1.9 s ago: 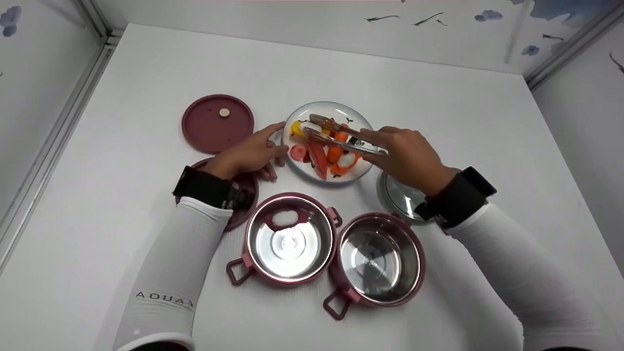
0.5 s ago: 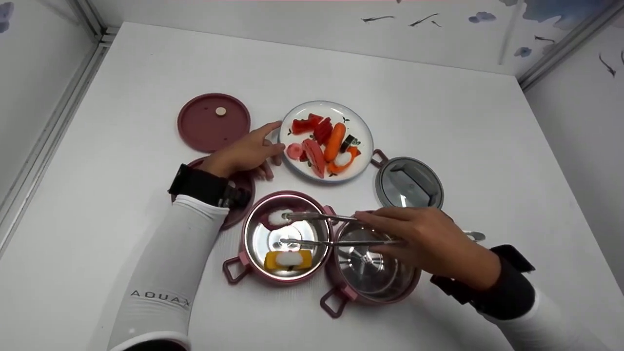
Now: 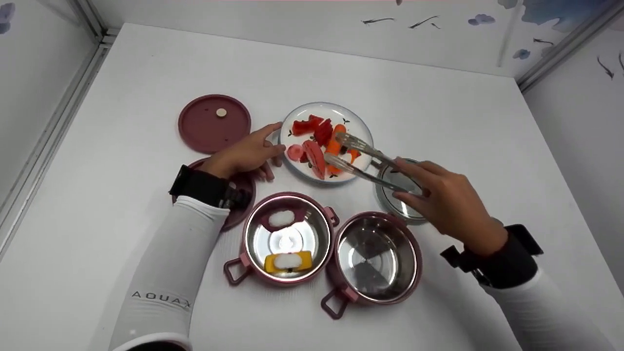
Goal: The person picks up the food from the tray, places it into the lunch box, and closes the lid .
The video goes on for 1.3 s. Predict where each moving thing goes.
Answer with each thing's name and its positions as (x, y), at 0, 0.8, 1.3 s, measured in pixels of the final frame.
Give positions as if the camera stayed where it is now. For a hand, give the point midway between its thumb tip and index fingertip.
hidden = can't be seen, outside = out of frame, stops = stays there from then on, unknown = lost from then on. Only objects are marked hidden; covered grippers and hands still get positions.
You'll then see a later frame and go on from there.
metal tongs: (388, 173) (396, 163) (398, 164)
right hand: (399, 182) (402, 169) (408, 171)

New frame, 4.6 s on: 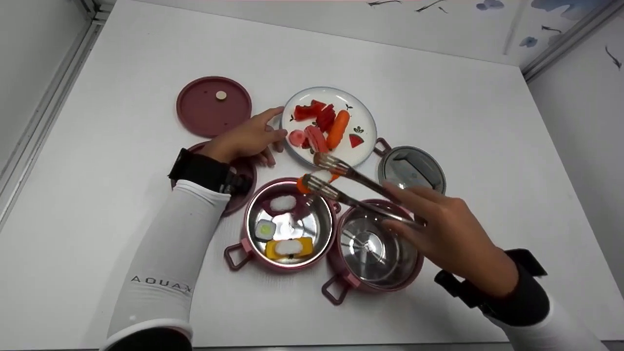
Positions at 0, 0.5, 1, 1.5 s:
metal tongs: (384, 202) (370, 220) (387, 179) (392, 138)
orange shrimp nigiri sushi: (319, 179) (299, 229) stops
right hand: (387, 206) (378, 227) (395, 186) (395, 148)

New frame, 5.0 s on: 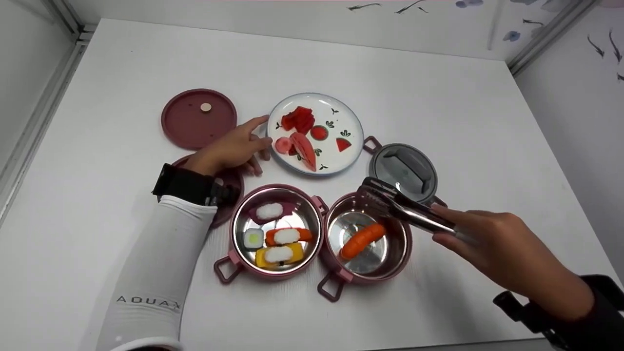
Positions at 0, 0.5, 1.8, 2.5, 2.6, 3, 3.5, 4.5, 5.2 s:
metal tongs: (427, 218) (386, 169) (374, 154) (436, 231) (437, 231) (434, 229) (387, 158) (351, 136) (359, 140)
pink nigiri sushi: (304, 151) (304, 151) (324, 137) (366, 201) (367, 204) (338, 232) stops
right hand: (437, 226) (390, 180) (381, 164) (448, 239) (449, 243) (443, 236) (395, 167) (352, 146) (361, 148)

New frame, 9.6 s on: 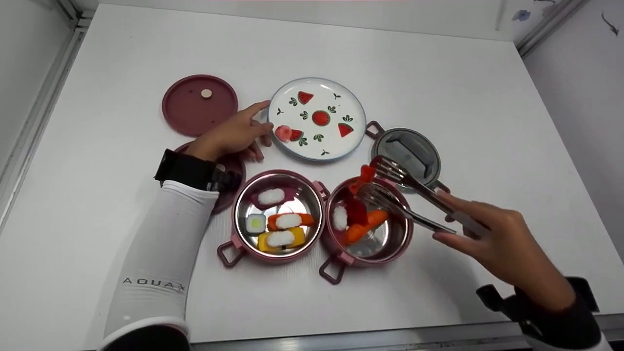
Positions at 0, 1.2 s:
metal tongs: (433, 209) (419, 202)
red-orange food piece: (363, 180) (357, 200)
right hand: (439, 215) (424, 210)

